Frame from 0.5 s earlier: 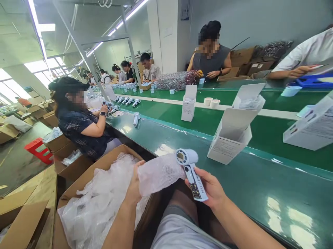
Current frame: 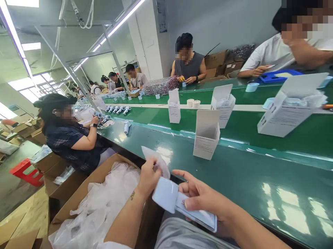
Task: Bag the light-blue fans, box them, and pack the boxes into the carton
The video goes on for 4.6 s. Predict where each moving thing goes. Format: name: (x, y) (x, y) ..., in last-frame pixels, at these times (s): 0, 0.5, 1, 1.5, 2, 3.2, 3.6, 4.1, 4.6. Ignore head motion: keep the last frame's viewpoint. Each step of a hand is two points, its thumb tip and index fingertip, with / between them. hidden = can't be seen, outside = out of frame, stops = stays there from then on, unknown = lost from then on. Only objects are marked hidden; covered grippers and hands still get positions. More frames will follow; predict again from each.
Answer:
light-blue handheld fan: (183, 204) (193, 193) (201, 188) (201, 194) (204, 197) (189, 160) (218, 110) (223, 116) (225, 122)
translucent bubble bag: (157, 161) (176, 160) (184, 158) (183, 162) (178, 170) (182, 160) (206, 111) (213, 115) (216, 120)
left hand: (159, 169)/(159, 165) (170, 166)/(173, 165) (170, 166)/(169, 164) (176, 173)/(180, 172) (193, 187)/(196, 186) (175, 142)/(168, 138) (201, 101)/(193, 99) (214, 106)/(209, 103) (221, 115)/(210, 113)
right hand: (187, 203)/(172, 173) (185, 185)/(179, 175) (196, 178)/(192, 169) (195, 181)/(192, 177) (196, 181)/(200, 184) (225, 136)/(218, 129) (209, 136)/(213, 120) stops

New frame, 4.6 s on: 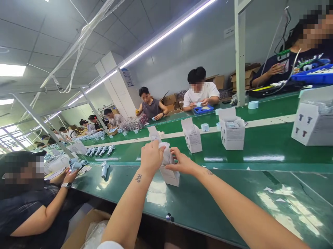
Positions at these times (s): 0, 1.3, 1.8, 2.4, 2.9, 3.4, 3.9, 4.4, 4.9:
white fan box: (170, 171) (136, 142) (143, 143) stops
light-blue handheld fan: (105, 169) (105, 169) (105, 168) (126, 187) outside outside (150, 223) (160, 207) (162, 244)
translucent bubble bag: hidden hidden hidden hidden hidden outside (124, 223) (148, 211) (148, 197)
left hand: (166, 150)/(162, 148) (135, 144)/(135, 144) (115, 156)/(113, 155) (124, 196)/(130, 200) outside outside (94, 226)/(93, 229) (147, 213)/(147, 206) (152, 217)/(153, 214)

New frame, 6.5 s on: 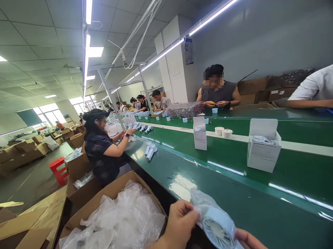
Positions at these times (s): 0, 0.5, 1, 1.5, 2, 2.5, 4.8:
translucent bubble bag: (208, 211) (203, 206) (205, 204) (225, 216) (228, 214) hidden hidden
left hand: (203, 215)/(200, 218) (202, 220)/(207, 219) outside (210, 237)/(220, 240) outside unknown

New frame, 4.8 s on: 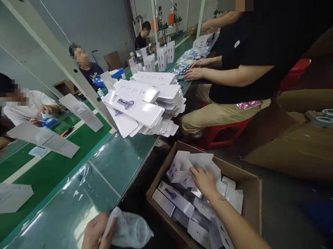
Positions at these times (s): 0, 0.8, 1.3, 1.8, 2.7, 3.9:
light-blue handheld fan: (129, 230) hidden hidden hidden outside hidden
translucent bubble bag: (128, 230) hidden hidden hidden outside hidden
white fan box: (180, 168) outside outside hidden hidden hidden
white fan box: (196, 170) (92, 153) (87, 164) (83, 169) (83, 169) hidden
white fan box: (210, 173) (59, 158) (45, 181) (42, 185) hidden hidden
right hand: (193, 172)/(192, 171) (55, 184)/(66, 176) (14, 208)/(34, 198) outside outside unknown

